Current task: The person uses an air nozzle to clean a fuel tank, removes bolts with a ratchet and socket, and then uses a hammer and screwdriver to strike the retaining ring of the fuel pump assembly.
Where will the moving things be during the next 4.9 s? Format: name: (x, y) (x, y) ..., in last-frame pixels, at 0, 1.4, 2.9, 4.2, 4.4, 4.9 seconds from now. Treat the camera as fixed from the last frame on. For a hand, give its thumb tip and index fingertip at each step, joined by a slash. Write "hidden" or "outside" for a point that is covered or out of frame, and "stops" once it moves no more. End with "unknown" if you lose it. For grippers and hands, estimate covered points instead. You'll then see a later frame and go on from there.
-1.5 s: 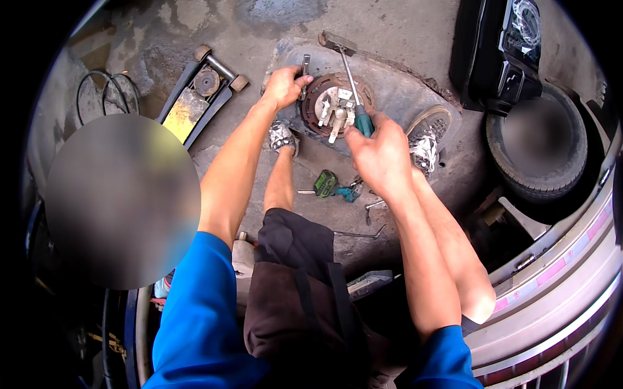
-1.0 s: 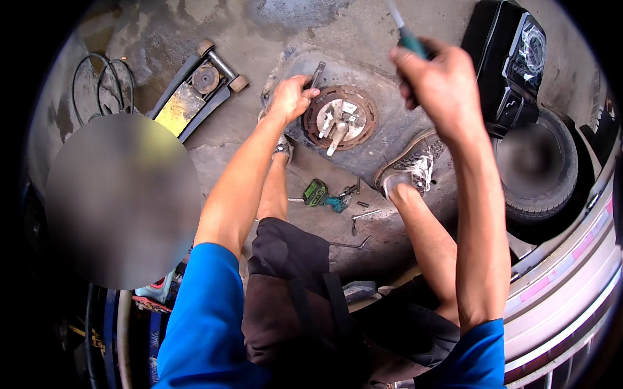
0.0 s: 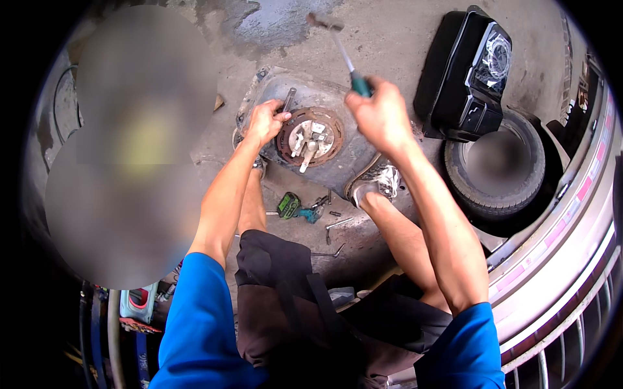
green-handled hammer: (349, 66) (338, 76) (379, 4) (302, 118) (340, 30) (311, 115)
right hand: (361, 93)/(364, 87) (351, 83)/(362, 96) (375, 23)/(376, 50) (323, 108)/(336, 127) (344, 46)/(352, 71) (321, 119)/(328, 147)

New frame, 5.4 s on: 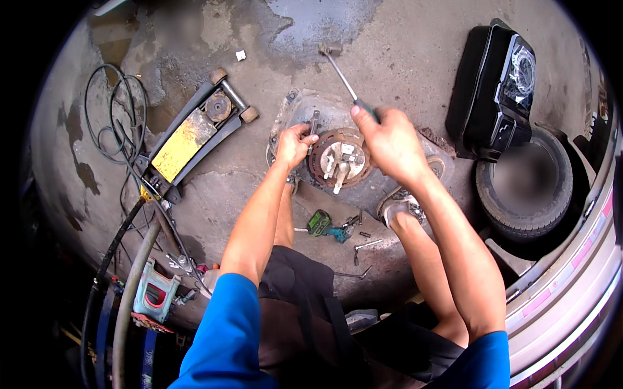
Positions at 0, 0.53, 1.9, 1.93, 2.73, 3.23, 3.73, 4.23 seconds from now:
green-handled hammer: (350, 91) (334, 129) (327, 207) (325, 207) (330, 204) (333, 206) (334, 210) (327, 207)
chrome socket extension bar: (313, 127) (313, 128) (216, 138) (213, 140) (202, 147) (207, 151) (199, 161) (205, 153)
left hand: (317, 138)/(313, 129) (316, 137)/(312, 129) (236, 137)/(239, 135) (234, 139)/(236, 136) (235, 155)/(226, 145) (234, 164)/(234, 144) (239, 190)/(230, 158) (230, 163)/(228, 153)
right hand: (356, 110)/(369, 133) (340, 146)/(344, 169) (356, 249)/(344, 268) (354, 251)/(341, 268) (333, 245)/(337, 238) (336, 247)/(344, 243) (336, 248)/(344, 248) (330, 248)/(337, 250)

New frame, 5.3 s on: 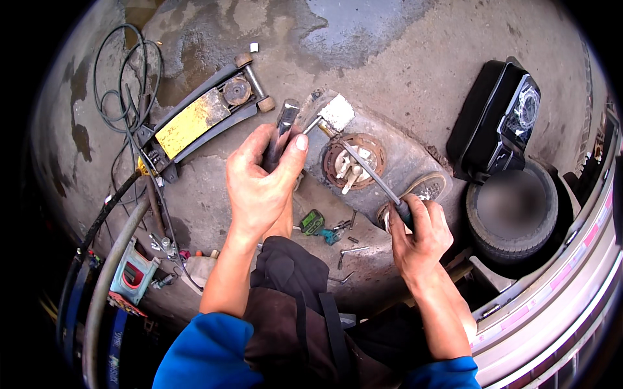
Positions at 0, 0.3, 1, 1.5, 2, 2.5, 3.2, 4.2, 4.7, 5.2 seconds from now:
green-handled hammer: (374, 175) (375, 175) (380, 175) (380, 172) (376, 179) (372, 184) (369, 186) (374, 156) (355, 168) (433, 169)
chrome socket extension bar: (278, 138) (286, 139) (292, 122) (274, 109) (267, 112) (258, 119) (251, 124) (270, 130) (274, 168) (369, 140)
left hand: (304, 140)/(294, 142) (305, 141)/(289, 146) (312, 128)/(291, 140) (307, 109)/(304, 105) (312, 118)/(293, 114) (312, 135)/(282, 123) (306, 149)/(276, 130) (287, 123)/(286, 135) (275, 154)/(283, 167) (376, 141)/(374, 136)
right hand: (392, 211)/(407, 198) (398, 209)/(411, 197) (400, 212)/(413, 202) (389, 224)/(391, 220) (381, 228)/(381, 230) (373, 226)/(374, 235) (371, 230)/(371, 239) (379, 192)/(381, 195) (354, 189)/(356, 191) (433, 201)/(429, 198)

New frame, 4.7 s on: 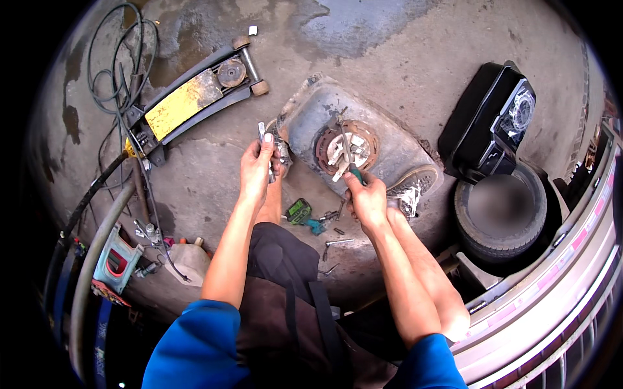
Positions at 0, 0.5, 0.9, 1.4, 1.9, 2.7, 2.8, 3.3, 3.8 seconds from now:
green-handled hammer: (349, 154) (429, 159) (438, 177) (454, 174) (440, 177) (431, 183) (431, 183) (434, 178) (450, 167)
chrome socket extension bar: (266, 149) (364, 127) (389, 149) (388, 147) (391, 148) (391, 150) (390, 151) (389, 146) (341, 100)
left hand: (268, 134)/(276, 149) (371, 128)/(369, 123) (389, 155)/(390, 146) (391, 153)/(389, 145) (390, 155)/(392, 146) (392, 156)/(394, 146) (393, 155)/(394, 145) (391, 150)/(390, 143) (347, 95)/(343, 93)
right hand: (348, 175)/(348, 177) (428, 190)/(424, 187) (435, 206)/(432, 202) (449, 202)/(444, 198) (439, 197)/(433, 193) (427, 203)/(419, 210) (426, 204)/(420, 212) (432, 197)/(425, 206) (447, 188)/(438, 199)

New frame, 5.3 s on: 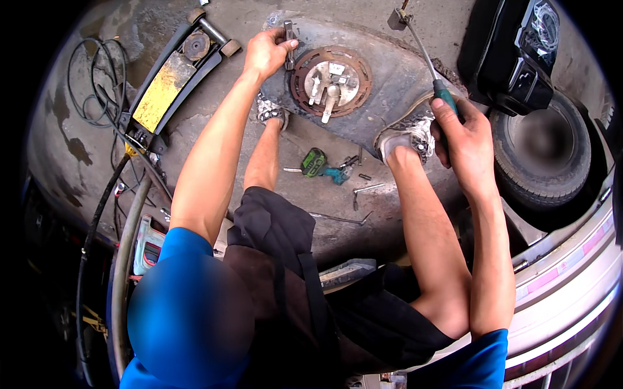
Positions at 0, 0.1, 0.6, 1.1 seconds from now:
green-handled hammer: (430, 66) (431, 66) (450, 84) (457, 110)
right hand: (436, 100)/(433, 109) (437, 100)/(433, 112) (453, 114)/(447, 131) (456, 134)/(447, 147)

